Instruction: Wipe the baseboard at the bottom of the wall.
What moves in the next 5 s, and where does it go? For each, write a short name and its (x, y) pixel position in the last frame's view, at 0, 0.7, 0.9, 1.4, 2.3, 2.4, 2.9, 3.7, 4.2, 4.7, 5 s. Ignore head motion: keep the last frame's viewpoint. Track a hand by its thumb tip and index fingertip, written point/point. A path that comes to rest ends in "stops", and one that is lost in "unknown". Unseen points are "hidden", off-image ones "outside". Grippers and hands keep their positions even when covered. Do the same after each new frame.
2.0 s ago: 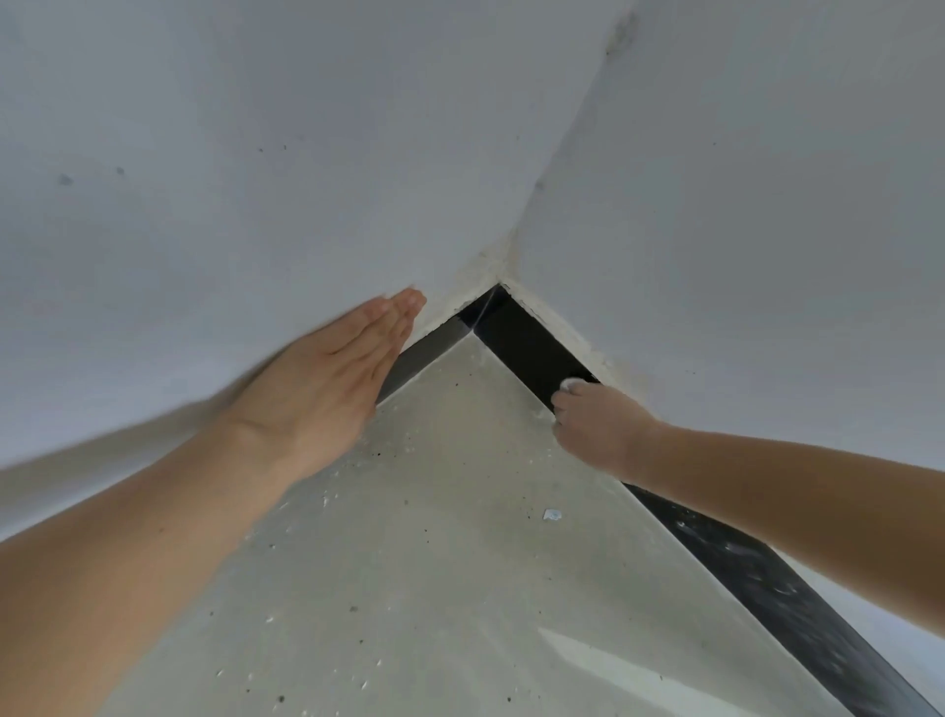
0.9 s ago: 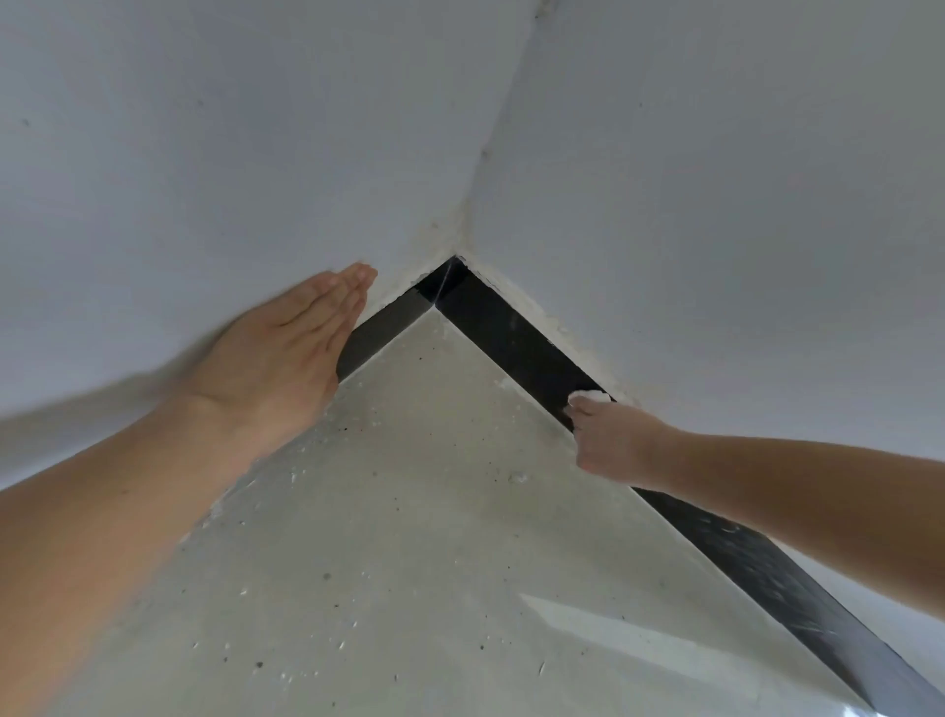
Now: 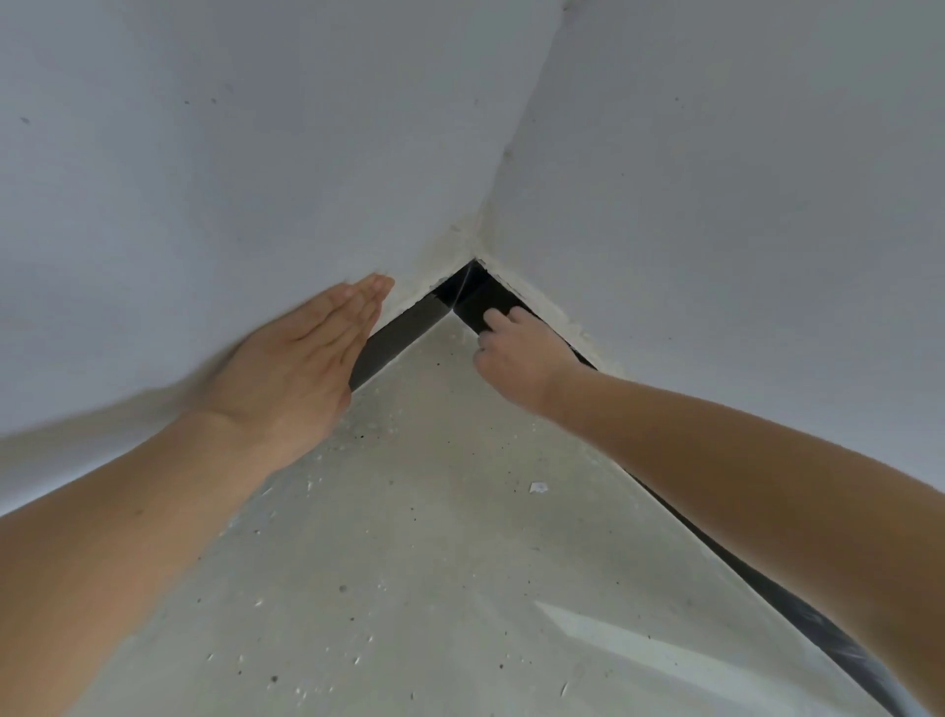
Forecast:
white tissue paper: (483, 339) (552, 380) (571, 392) hidden hidden hidden (757, 562) (632, 441) (553, 364) (693, 487) (639, 435)
left hand: (363, 366)/(379, 282) (373, 364)/(385, 280) (377, 366)/(387, 281) (520, 371)/(530, 286) (628, 324)/(659, 227) (630, 324)/(659, 226) (638, 329)/(657, 230) (608, 322)/(659, 232) (569, 319)/(656, 230) (585, 333)/(656, 231) (564, 316)/(669, 225)
right hand: (504, 356)/(500, 360) (582, 483)/(574, 471) (595, 421)/(585, 427) (611, 530)/(596, 536) (709, 577)/(694, 567) (666, 540)/(656, 547) (716, 584)/(695, 569) (723, 585)/(701, 575) (547, 430)/(542, 445) (719, 555)/(714, 550) (677, 557)/(664, 566)

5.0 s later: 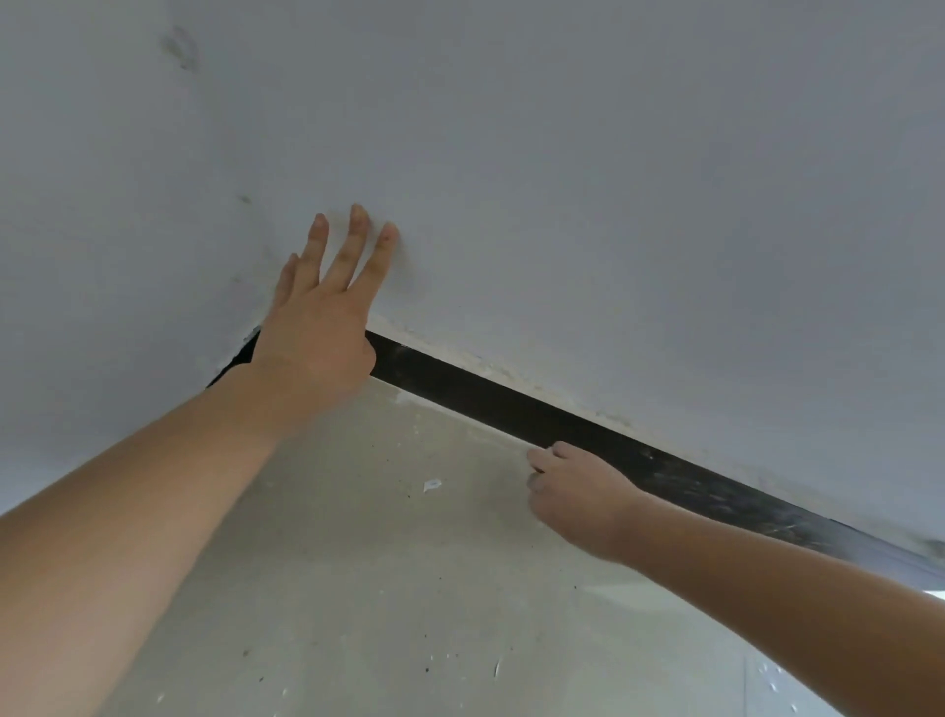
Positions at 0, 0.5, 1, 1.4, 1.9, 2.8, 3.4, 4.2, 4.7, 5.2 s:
white tissue paper: (501, 400) (398, 355) (473, 404) (533, 444) (653, 486) (709, 501) (819, 578) (890, 599) (935, 613) (614, 479)
left hand: (339, 322)/(381, 211) (305, 304)/(364, 211) (304, 300)/(359, 207) (341, 324)/(376, 212) (598, 342)/(699, 250) (708, 387)/(681, 264) (731, 390)/(679, 284) unknown
right hand: (558, 500)/(555, 512) (422, 400)/(422, 398) (436, 434)/(434, 440) (580, 484)/(572, 484) (662, 535)/(646, 530) (727, 569)/(731, 579) (862, 636)/(864, 656) unknown

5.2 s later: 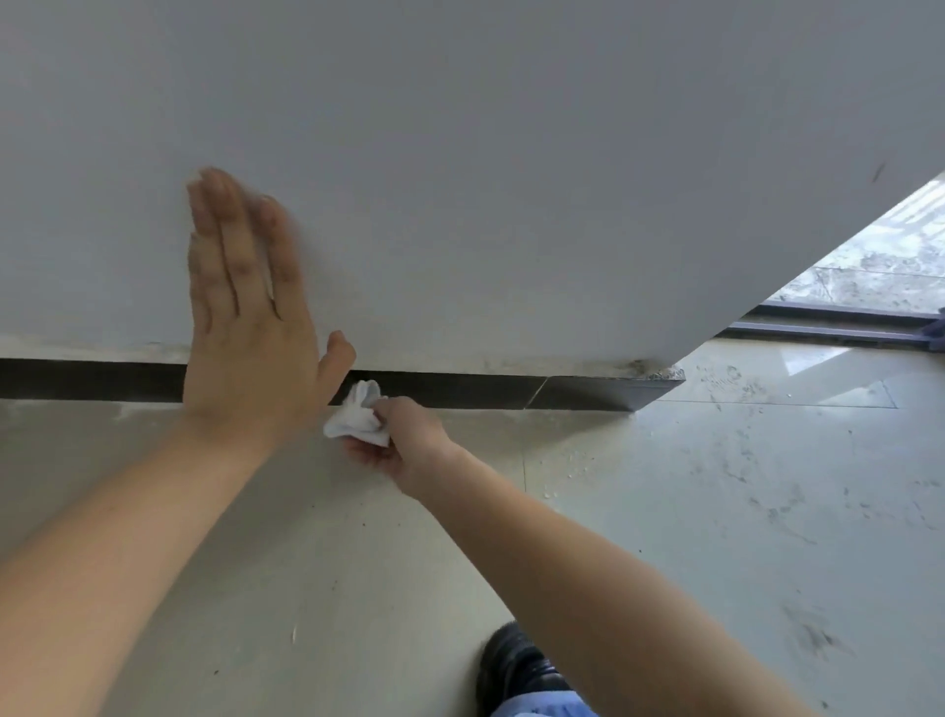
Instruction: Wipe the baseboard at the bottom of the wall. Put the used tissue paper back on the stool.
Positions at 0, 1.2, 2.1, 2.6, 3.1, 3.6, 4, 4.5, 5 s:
white tissue paper: (357, 415) (216, 395) hidden hidden hidden hidden hidden hidden hidden
left hand: (338, 310)/(244, 190) (112, 349)/(92, 196) unknown
right hand: (357, 416)/(347, 411) (197, 414)/(186, 414) unknown

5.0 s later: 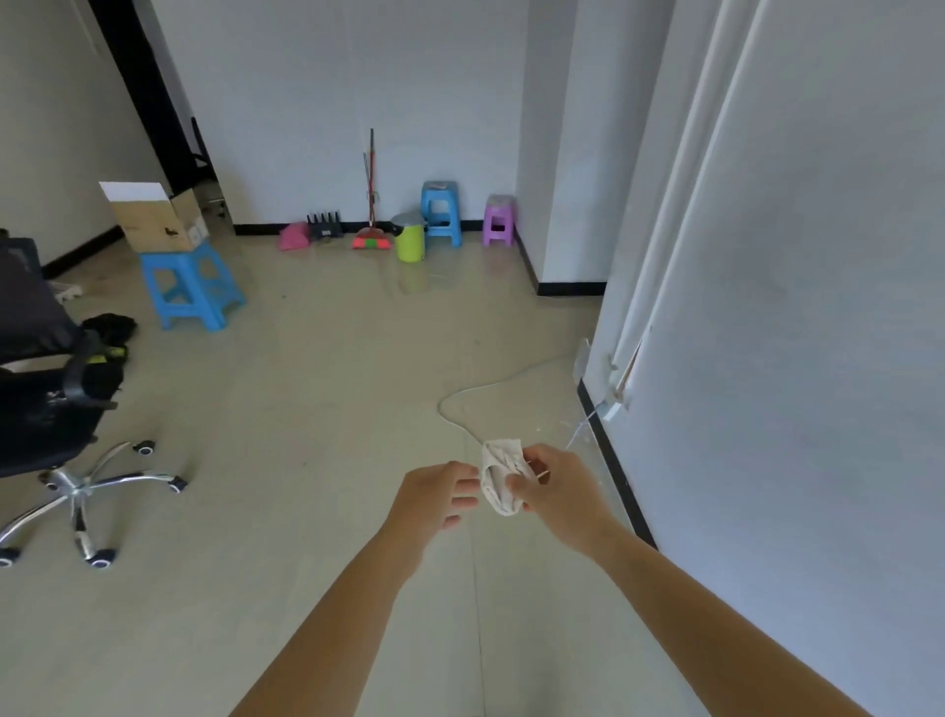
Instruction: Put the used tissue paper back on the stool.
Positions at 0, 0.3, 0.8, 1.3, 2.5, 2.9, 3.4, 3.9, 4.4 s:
white tissue paper: (503, 475) (481, 340) (434, 247) (423, 195) (454, 145) (479, 143) (491, 148) (498, 173) (500, 199)
left hand: (467, 473)/(485, 478) (474, 328)/(485, 340) (423, 241)/(429, 250) (413, 190)/(419, 198) (447, 143)/(448, 143) (467, 147)/(468, 150) (476, 154)/(477, 157) (484, 177)/(484, 181) (491, 201)/(491, 201)
right hand: (510, 479)/(505, 469) (482, 353)/(482, 334) (443, 250)/(438, 247) (438, 191)/(435, 191) (459, 141)/(459, 141) (482, 139)/(483, 141) (494, 146)/(494, 147) (501, 171)/(501, 173) (504, 197)/(505, 199)

